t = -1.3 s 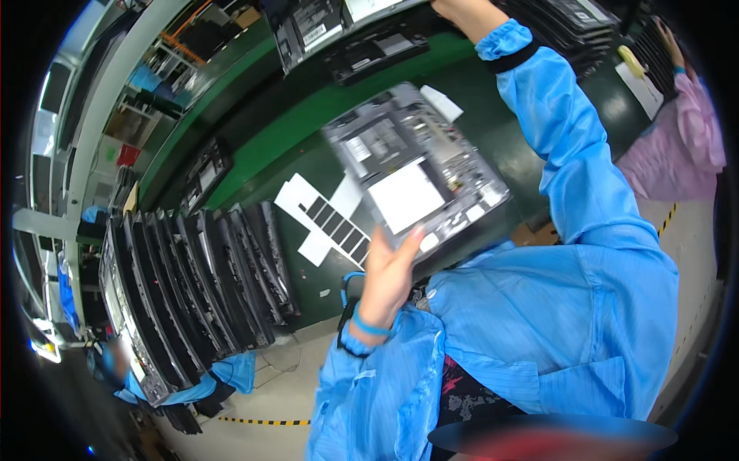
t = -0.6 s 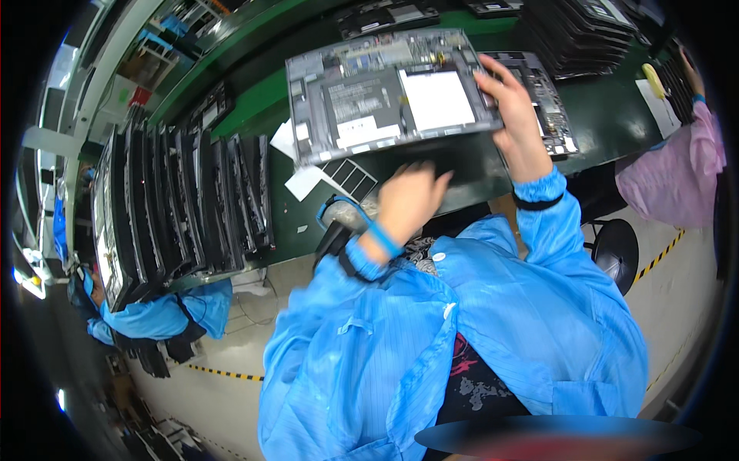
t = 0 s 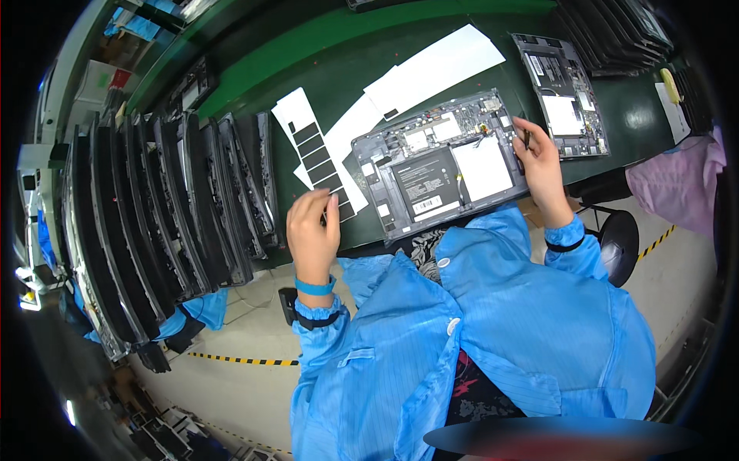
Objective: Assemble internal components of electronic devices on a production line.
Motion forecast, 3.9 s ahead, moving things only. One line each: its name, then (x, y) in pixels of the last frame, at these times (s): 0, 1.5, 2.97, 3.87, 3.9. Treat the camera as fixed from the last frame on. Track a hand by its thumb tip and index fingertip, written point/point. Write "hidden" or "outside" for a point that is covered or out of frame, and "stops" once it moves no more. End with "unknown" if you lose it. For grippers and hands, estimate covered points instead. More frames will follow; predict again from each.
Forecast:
black tweezers: (525, 136) (422, 93) (484, 109) (477, 116) (477, 116)
black adhesive pad: (390, 113) (393, 112) (444, 122) stops
left hand: (335, 201)/(329, 194) (402, 128)/(386, 102) (429, 128)/(421, 133) stops
right hand: (514, 137)/(513, 119) (413, 93)/(415, 93) (478, 106)/(468, 104) (468, 113)/(462, 112) (468, 114)/(462, 113)

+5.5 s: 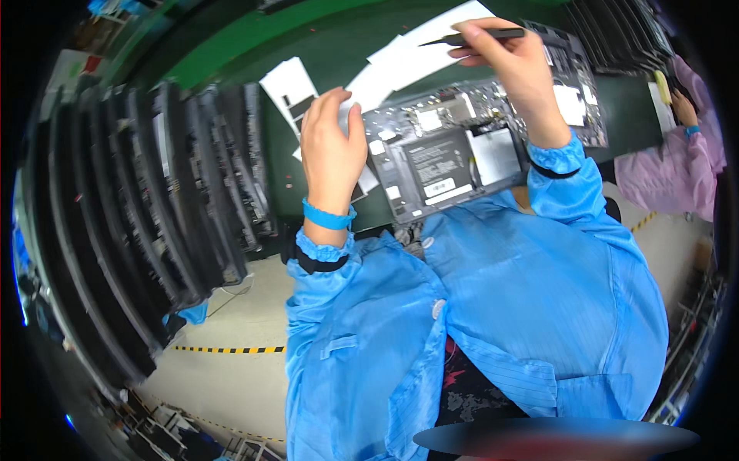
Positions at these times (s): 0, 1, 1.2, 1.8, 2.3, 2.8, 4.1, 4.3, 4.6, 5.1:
black tweezers: (473, 37) (490, 91) (492, 91) (494, 79) (345, 59) (315, 70) (459, 107) (459, 105) (458, 105) (368, 71)
small black adhesive pad: (285, 100) (285, 100) (285, 100) (285, 100) (285, 100) (285, 100) (413, 120) stops
left hand: (358, 109)/(347, 94) (428, 122)/(413, 95) (430, 122)/(412, 96) (428, 121)/(411, 94) (327, 129)/(295, 111) (338, 124)/(309, 106) (411, 170)/(406, 150) (411, 170)/(406, 150) (430, 163)/(414, 127) (361, 120)/(347, 106)
right hand: (466, 28)/(455, 28) (479, 90)/(473, 88) (482, 88)/(476, 86) (494, 71)/(479, 75) (330, 60)/(333, 62) (304, 73)/(312, 75) (451, 102)/(444, 103) (451, 100)/(446, 100) (451, 99)/(446, 101) (356, 73)/(357, 72)

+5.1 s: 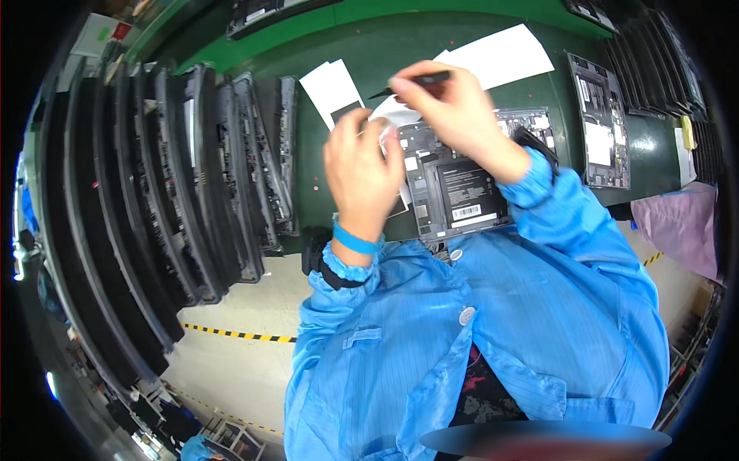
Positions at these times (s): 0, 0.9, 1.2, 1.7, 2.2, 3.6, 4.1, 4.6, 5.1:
open laptop chassis: (473, 175) (473, 175) (473, 175) (473, 175) (473, 175) (473, 175) (473, 175) (562, 65) (538, 34)
open laptop chassis: hidden hidden hidden hidden (236, 17) (236, 17) (236, 17) (236, 17) (224, 25)
black tweezers: (410, 84) (382, 83) (380, 83) (429, 74) (565, 118) (550, 124) hidden hidden hidden
black adhesive pad: (346, 111) hidden hidden (387, 96) (526, 121) (523, 132) hidden hidden hidden
left hand: (396, 134)/(383, 116) (374, 132)/(351, 105) (374, 130)/(348, 102) (374, 129)/(346, 101) (517, 183)/(514, 148) (527, 207)/(535, 165) (493, 186)/(485, 145) (364, 17)/(353, 7) (287, 35)/(282, 30)
right hand: (398, 85)/(397, 83) (372, 84)/(377, 80) (369, 87)/(371, 79) (410, 74)/(401, 71) (557, 114)/(548, 106) (546, 122)/(539, 116) (573, 140)/(567, 122) (624, 110)/(626, 82) (603, 81)/(607, 63)

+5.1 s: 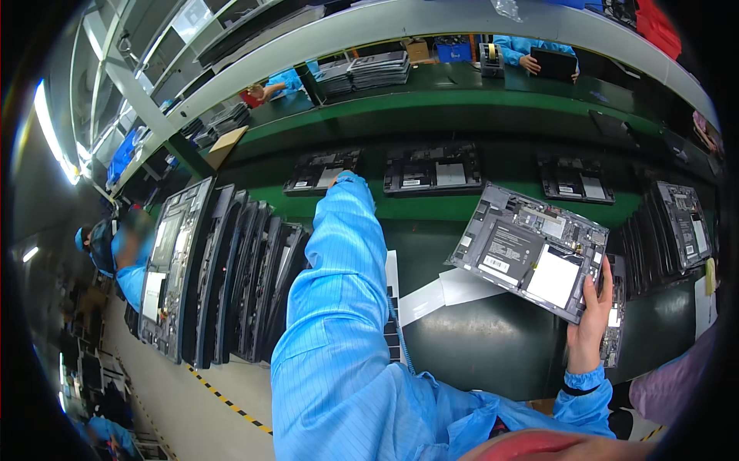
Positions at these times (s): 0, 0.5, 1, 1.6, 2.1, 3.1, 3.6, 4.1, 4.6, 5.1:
open laptop chassis: (531, 248) (437, 167) (329, 185) (397, 195) stops
open laptop chassis: (324, 172) (352, 127) (348, 160) (478, 272) (464, 342) (460, 347) stops
bunch of white backing strips: (450, 290) (450, 290) (450, 290) (450, 290) (450, 290) (450, 290) (450, 290) (451, 302) (467, 300) (599, 399)
long strip of black adhesive pads: hidden hidden hidden hidden hidden hidden hidden hidden (339, 271) (490, 234)
left hand: (367, 203)/(365, 195) (376, 115)/(373, 115) (370, 172)/(380, 171) (499, 368)/(491, 349) (396, 360)/(395, 351) outside unknown
right hand: (591, 276)/(602, 255) (460, 159)/(473, 149) (362, 134)/(357, 130) (559, 292)/(567, 272) (531, 328)/(542, 302) (498, 358)/(509, 338) (476, 283)/(452, 240) (459, 281)/(451, 256) (486, 249)/(477, 220) (609, 425)/(629, 401)

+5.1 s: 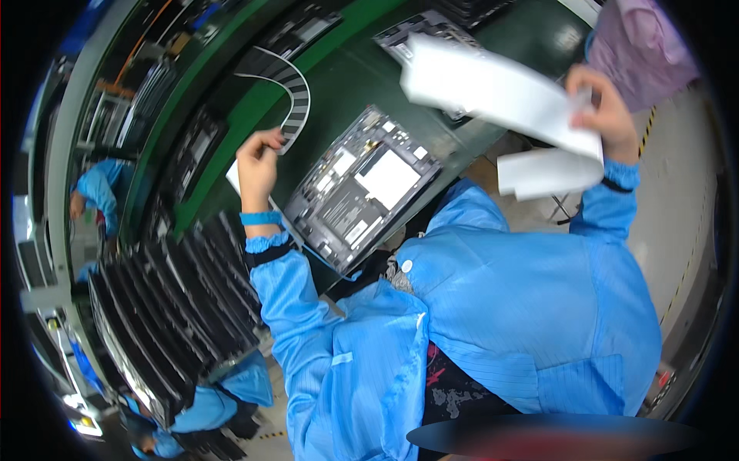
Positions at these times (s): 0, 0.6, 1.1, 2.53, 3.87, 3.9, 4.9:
open laptop chassis: (194, 156) (194, 156) (194, 156) (191, 170) (452, 52) (451, 52) (413, 64)
bunch of white backing strips: (520, 104) (524, 178) hidden hidden hidden hidden hidden
long strip of black adhesive pads: (291, 90) (309, 100) (309, 100) (309, 100) (309, 100) (309, 100) (303, 141)
left hand: (271, 148)/(276, 146) (263, 177)/(278, 167) (312, 241)/(284, 228) (319, 239)/(311, 229) (297, 207)/(286, 197) (297, 192)/(287, 182) (305, 176)/(290, 172)
right hand: (573, 125)/(569, 93) (517, 149)/(520, 141) (446, 127)/(444, 120) (201, 151)/(213, 136) (493, 70)/(496, 75) (494, 70)/(497, 78) (255, 135)/(273, 145)

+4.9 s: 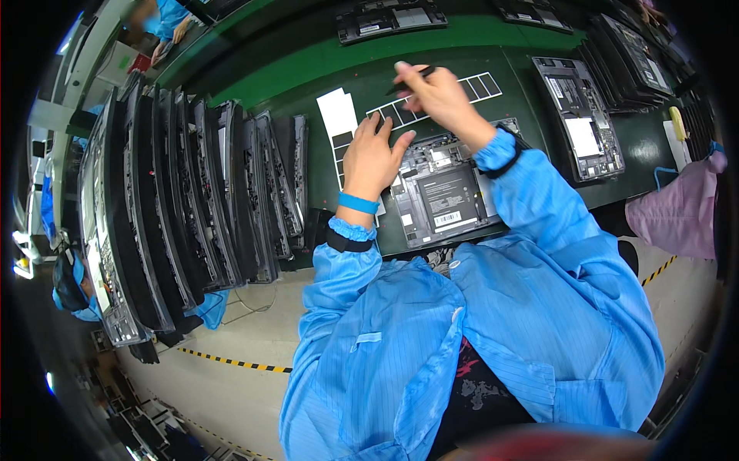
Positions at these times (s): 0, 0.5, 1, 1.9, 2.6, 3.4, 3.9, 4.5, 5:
black tweezers: (410, 81) (407, 93) (408, 95) (446, 79) (499, 126) (494, 127) (494, 127) (500, 110) (383, 110)
black adhesive pad: hidden hidden hidden (409, 95) (464, 141) (461, 139) (461, 137) hidden hidden
left hand: (411, 135)/(390, 122) (417, 140)/(391, 121) (417, 140)/(393, 121) (407, 139)/(390, 122) (453, 144)/(444, 145) (450, 140)/(438, 144) (454, 140)/(436, 147) (458, 137)/(448, 143) (371, 181)/(353, 155)
right hand: (398, 66)/(399, 87) (391, 94)/(397, 96) (392, 94)/(397, 97) (429, 74)/(428, 75) (486, 125)/(483, 125) (480, 126)/(478, 125) (478, 126)/(477, 126) (487, 102)/(484, 106) (371, 113)/(374, 110)

